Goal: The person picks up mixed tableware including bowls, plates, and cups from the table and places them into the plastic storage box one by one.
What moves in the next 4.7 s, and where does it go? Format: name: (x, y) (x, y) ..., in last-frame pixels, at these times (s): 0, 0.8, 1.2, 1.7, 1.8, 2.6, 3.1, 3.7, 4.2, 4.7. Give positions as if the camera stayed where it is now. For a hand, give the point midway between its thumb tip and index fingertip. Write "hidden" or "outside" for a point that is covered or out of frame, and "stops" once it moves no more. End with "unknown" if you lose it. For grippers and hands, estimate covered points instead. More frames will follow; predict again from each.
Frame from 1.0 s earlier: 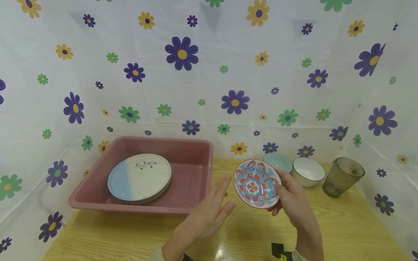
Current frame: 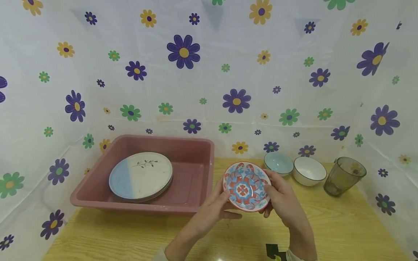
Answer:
red and blue patterned bowl: (247, 187) (244, 186) (243, 185) (240, 182) (238, 181) (224, 170) (207, 159) (186, 151) (184, 151) (181, 155)
left hand: (223, 175) (221, 175) (220, 175) (216, 172) (215, 171) (202, 164) (184, 157) (165, 151) (164, 151) (163, 154)
right hand: (251, 174) (249, 172) (248, 170) (246, 169) (245, 170) (239, 172) (228, 179) (211, 186) (200, 190) (195, 193)

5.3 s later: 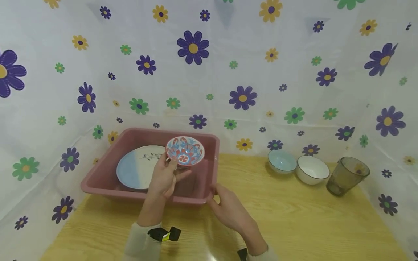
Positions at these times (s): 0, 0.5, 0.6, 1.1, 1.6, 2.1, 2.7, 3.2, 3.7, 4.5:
red and blue patterned bowl: (185, 151) (188, 149) (189, 149) (193, 149) (195, 149) (197, 152) (198, 149) (198, 153) (198, 155) (196, 158)
left hand: (170, 151) (173, 148) (174, 148) (178, 148) (178, 151) (181, 152) (180, 147) (180, 148) (180, 151) (179, 154)

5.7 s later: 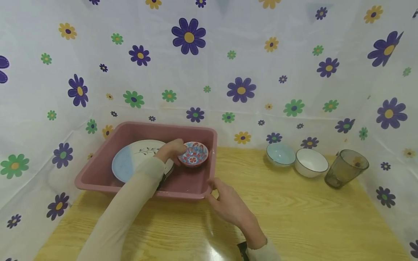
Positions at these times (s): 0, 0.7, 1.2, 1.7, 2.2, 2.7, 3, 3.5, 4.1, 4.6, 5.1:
left hand: (179, 145) (179, 147) (183, 145) (187, 142) (192, 139) (189, 143) (190, 147) stops
right hand: (199, 184) (198, 184) (198, 184) (199, 183) (199, 182) (200, 183) (200, 183) (200, 182) (202, 180) (222, 169) (268, 156)

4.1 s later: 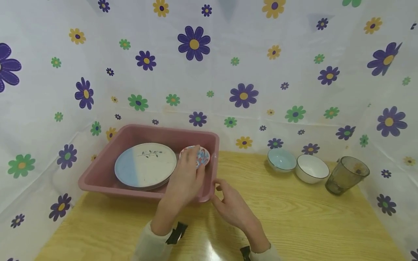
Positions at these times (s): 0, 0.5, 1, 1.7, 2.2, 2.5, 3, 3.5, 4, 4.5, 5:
right hand: (204, 183) (224, 173) (269, 161) (282, 160) (281, 159) unknown

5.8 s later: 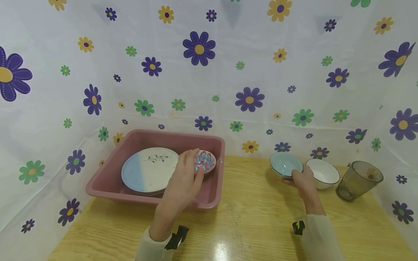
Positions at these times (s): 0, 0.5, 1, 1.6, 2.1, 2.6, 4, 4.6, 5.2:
light blue bowl: (286, 165) (288, 163) (289, 163) (290, 161) (291, 161) (289, 159) (275, 166) (266, 173) (256, 181)
left hand: (195, 157) (195, 157) (196, 157) (197, 157) (197, 157) (197, 157) (211, 164) (220, 164) (223, 165)
right hand: (285, 167) (286, 165) (287, 165) (289, 163) (290, 163) (289, 161) (277, 164) (270, 168) (261, 173)

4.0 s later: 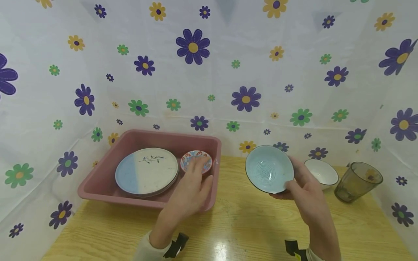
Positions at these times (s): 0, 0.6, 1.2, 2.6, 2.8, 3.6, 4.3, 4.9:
light blue bowl: (269, 170) (260, 177) (249, 186) (247, 190) (247, 190) (243, 187) (233, 178) (218, 164)
left hand: (205, 165) (214, 166) (217, 167) (223, 170) (223, 171) (220, 171) (210, 165) (195, 156)
right hand: (273, 166) (266, 171) (256, 176) (253, 178) (253, 178) (250, 174) (247, 169) (242, 171)

